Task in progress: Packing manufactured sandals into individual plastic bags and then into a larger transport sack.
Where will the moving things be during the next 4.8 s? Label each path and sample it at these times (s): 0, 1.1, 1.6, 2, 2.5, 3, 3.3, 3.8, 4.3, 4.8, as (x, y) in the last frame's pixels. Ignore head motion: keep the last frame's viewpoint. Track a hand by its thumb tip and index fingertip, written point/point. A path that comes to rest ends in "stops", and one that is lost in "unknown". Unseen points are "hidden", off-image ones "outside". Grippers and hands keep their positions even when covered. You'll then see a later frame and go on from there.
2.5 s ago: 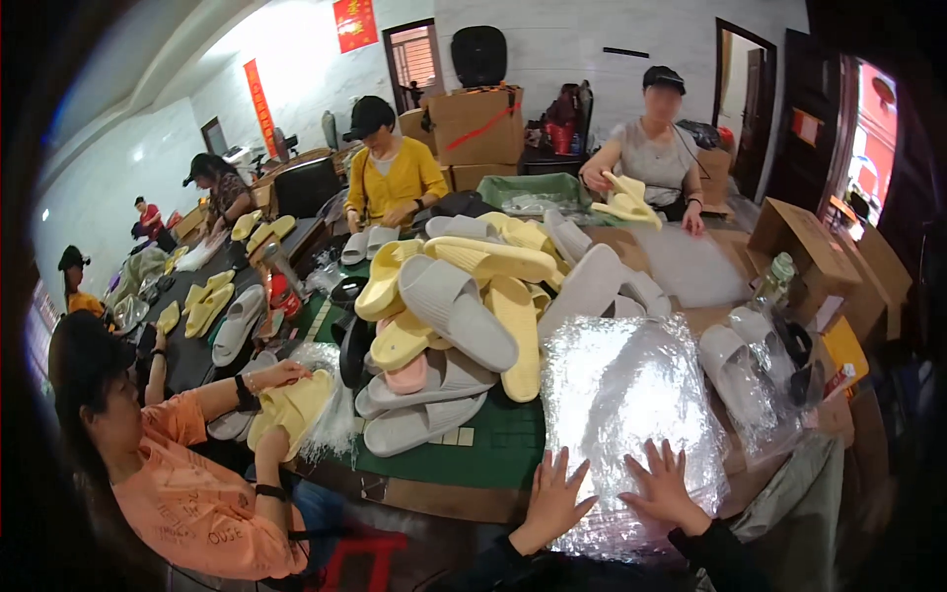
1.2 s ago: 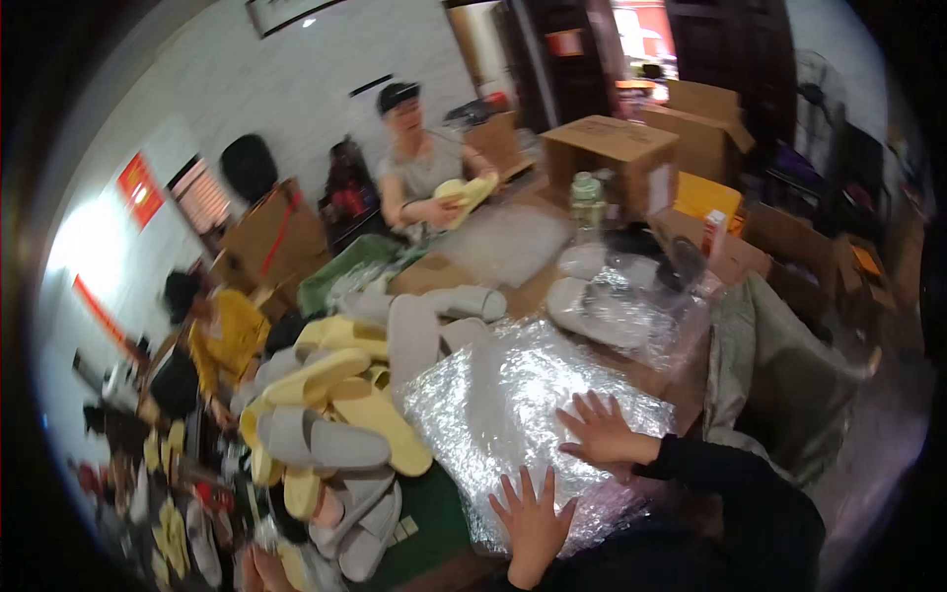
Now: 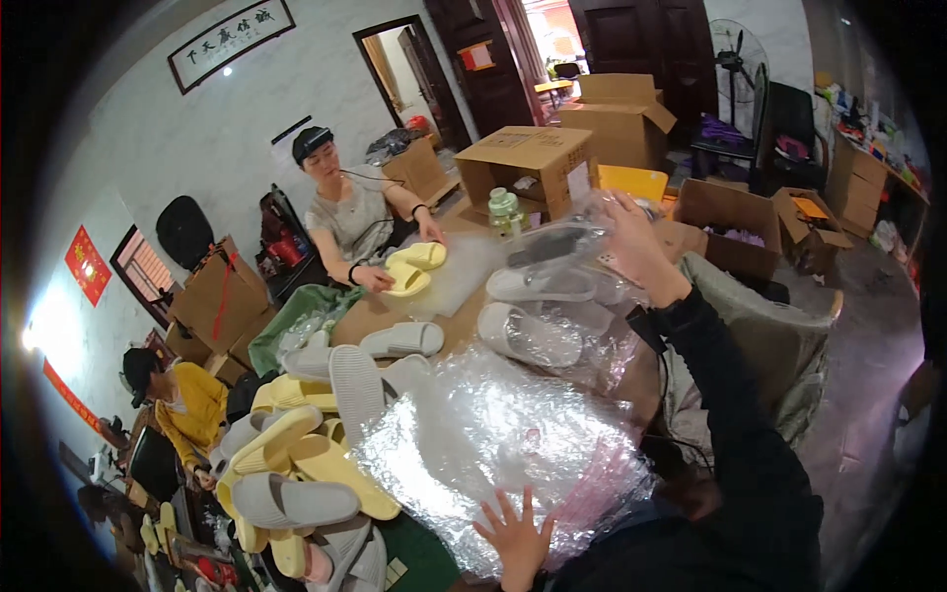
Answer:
bunch of bagged grey and black sandals: (556, 293) (528, 348) (600, 293) (770, 256) (741, 376) (752, 404) (760, 411) (726, 407) (723, 397) (725, 393)
right hand: (614, 207)/(603, 200) (581, 310)/(589, 294) (666, 232)/(655, 221) (810, 291)/(809, 276) (769, 419)/(774, 414) (773, 437)/(773, 430) (776, 429)/(780, 426) (744, 374)/(744, 374) (726, 367)/(730, 362) (704, 421)/(713, 394)

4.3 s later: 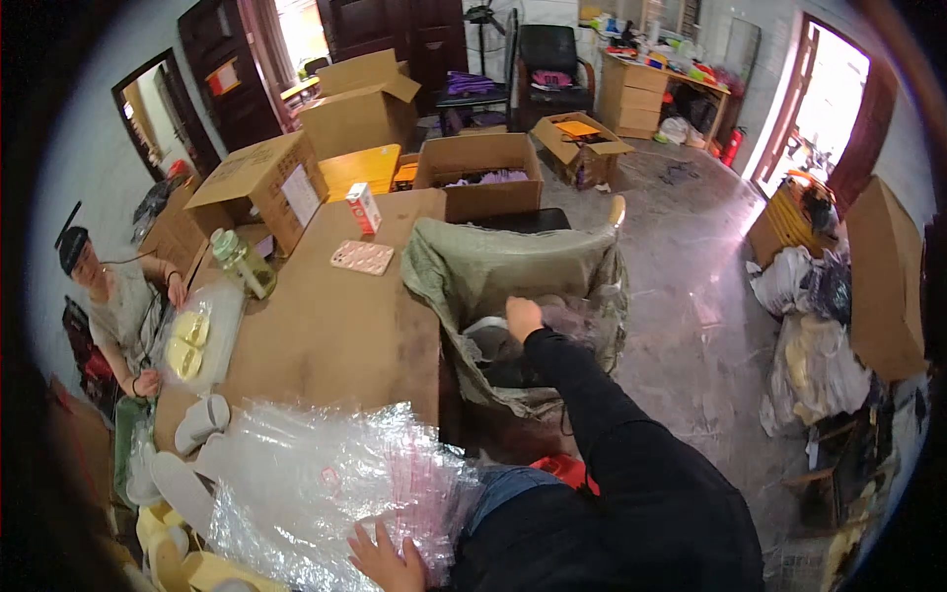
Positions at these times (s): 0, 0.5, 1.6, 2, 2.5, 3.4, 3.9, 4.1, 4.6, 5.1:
right hand: (508, 316)/(510, 309) (505, 380)/(500, 350) (523, 384)/(523, 379) (517, 397)/(510, 379) (391, 513)/(366, 523) (412, 506)/(358, 504) (410, 514)/(364, 514) (411, 520)/(368, 522) (413, 522)/(366, 523) (409, 505)/(366, 515)

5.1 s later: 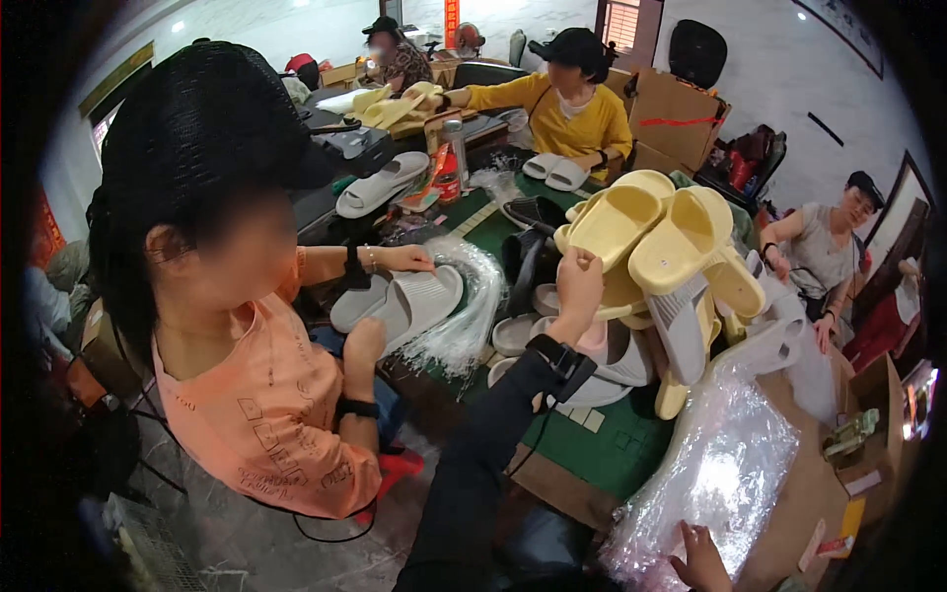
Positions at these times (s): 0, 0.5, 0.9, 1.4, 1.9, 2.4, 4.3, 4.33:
pair of yellow sandals: (648, 229) (644, 245) (666, 233) (830, 278) (829, 525) (722, 469) stops
left hand: (598, 261)/(591, 253) (615, 277)/(618, 274) (654, 298)/(655, 283) (755, 376)/(759, 315) (804, 505)/(811, 475) (672, 482)/(669, 471) (684, 539)/(684, 520) (683, 546)/(685, 525)
right hand: (671, 559)/(684, 522) (665, 563)/(684, 524) (662, 562)/(683, 524) (656, 558)/(679, 522) (649, 551)/(668, 521) (652, 543)/(669, 514) (710, 489)/(720, 467) (710, 487)/(721, 465)

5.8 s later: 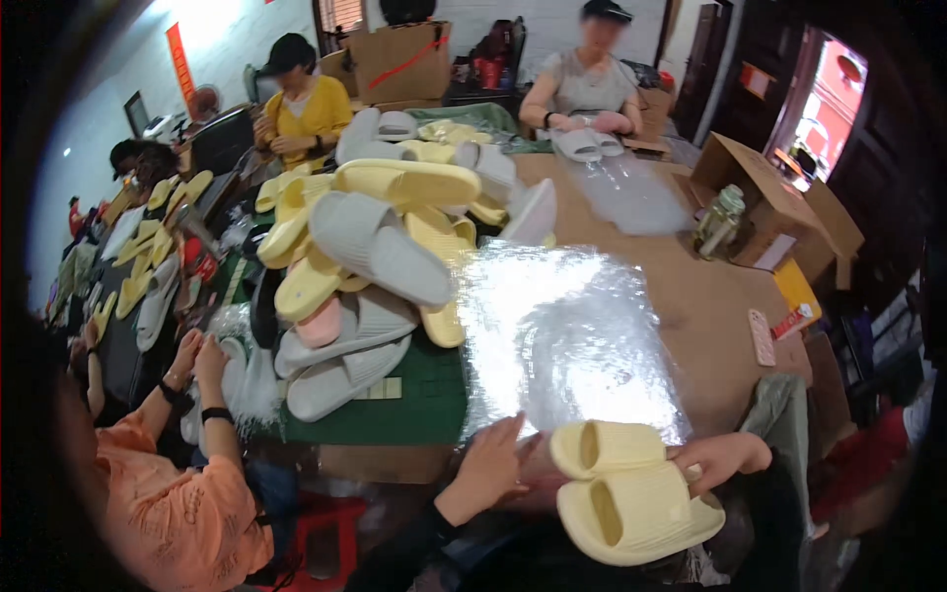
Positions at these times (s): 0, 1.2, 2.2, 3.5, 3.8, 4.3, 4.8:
pair of yellow sandals: (629, 491) (590, 523) (601, 445) (583, 479) (601, 479) (595, 468) (626, 437)
left hand: (527, 474)/(540, 431) (502, 406)/(508, 387) (393, 360)/(313, 321) (543, 445)/(545, 409) (545, 404)/(548, 380) (543, 407)/(547, 378) (572, 433)/(577, 395)
right hand: (679, 501)/(652, 488) (642, 532)/(603, 523) (644, 476)/(613, 447) (668, 504)/(625, 484) (676, 498)/(625, 488) (641, 514)/(610, 473) (639, 478)/(633, 438)

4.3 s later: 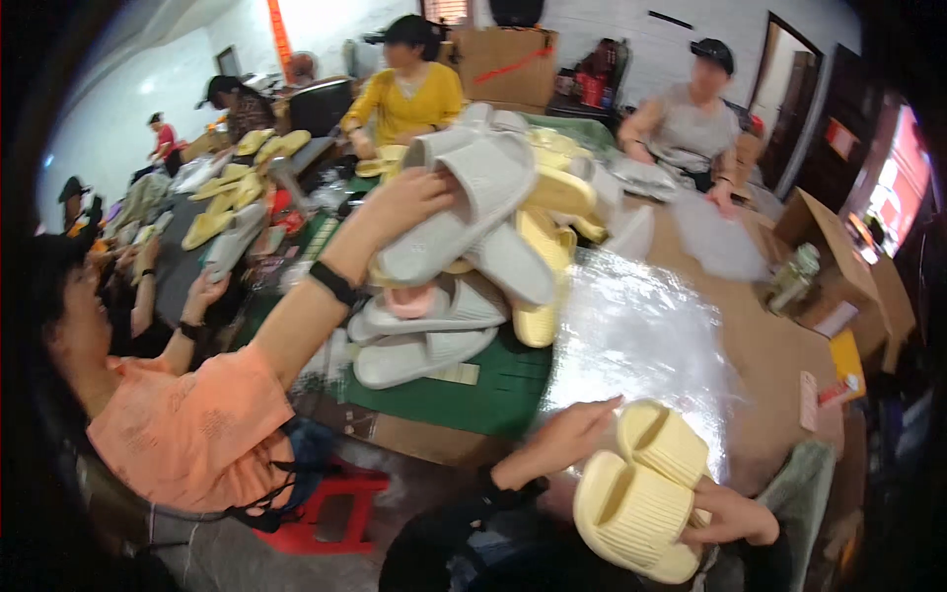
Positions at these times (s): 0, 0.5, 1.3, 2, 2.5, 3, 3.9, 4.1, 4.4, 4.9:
pair of yellow sandals: (645, 488) (676, 466) (653, 386) (621, 378) (615, 380) (622, 376) (623, 380) (624, 383) (624, 383) (613, 384)
clear plastic bag: (639, 355) (637, 384) (640, 383) (629, 378) (621, 372) (625, 374) (628, 379) (627, 383) (630, 384) (621, 386)
pair of grey sandals: (456, 195) (456, 195) (456, 195) (456, 195) (456, 195) (456, 195) (400, 400) (379, 365) (449, 256) (427, 214)
left hand: (610, 421)/(619, 395) (630, 452)/(644, 416) (635, 492)/(673, 470) (579, 434)/(577, 421) (563, 418)/(568, 409) (473, 422)/(415, 397) (426, 405)/(420, 398) (402, 403)/(397, 387) (382, 223)/(388, 192) (441, 170)/(414, 146)
right hand: (675, 540)/(657, 496) (678, 508)/(681, 468) (633, 446)/(641, 414) (621, 432)/(626, 386) (625, 465)/(641, 413) (636, 471)/(648, 422) (639, 477)/(637, 461) (633, 472)/(638, 450) (630, 467)/(638, 435) (622, 471)/(635, 438)

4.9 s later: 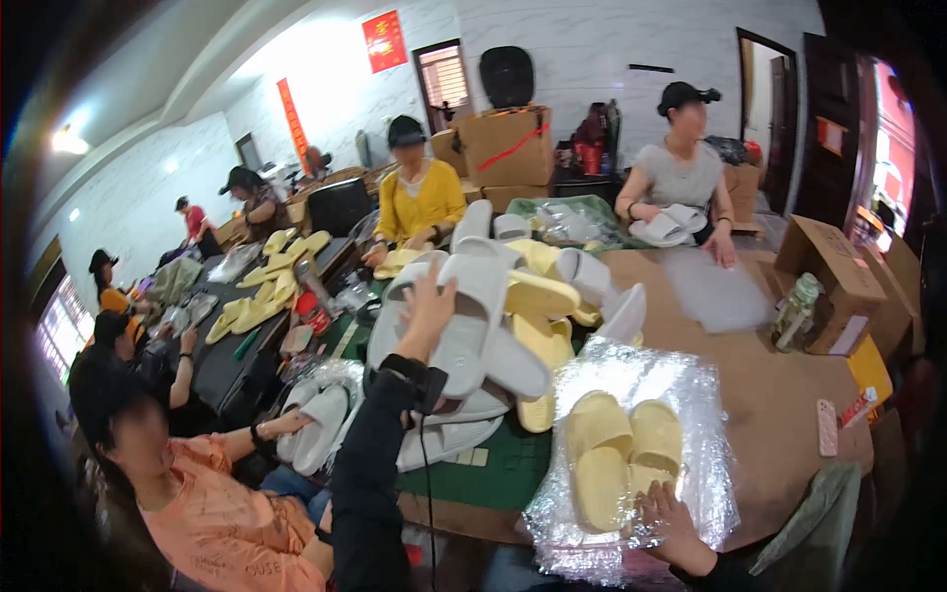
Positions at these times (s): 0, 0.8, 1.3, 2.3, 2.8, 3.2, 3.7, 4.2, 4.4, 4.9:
pair of yellow sandals: (623, 453) (636, 450) (632, 443) (629, 451) (622, 448) (625, 446) (621, 444) (684, 445) (754, 390) (746, 388)
clear plastic bag: (633, 453) (634, 454) (631, 456) (632, 464) (618, 463) (621, 463) (623, 457) (683, 452) (754, 407) (748, 401)
left hand: (452, 278)/(429, 256) (520, 443)/(504, 388) (606, 517)/(600, 481) (586, 516)/(585, 497) (567, 521)/(561, 516) (578, 540)/(573, 525) (583, 536)/(579, 508) (617, 551)/(627, 523) stops
right hand: (634, 531)/(645, 500) (652, 533)/(663, 497) (677, 509)/(691, 479) (620, 531)/(632, 521) (606, 528)/(614, 521) (602, 542)/(609, 525) (635, 550)/(630, 509) (750, 474)/(747, 462) (789, 433)/(791, 413) (606, 447)/(604, 425)

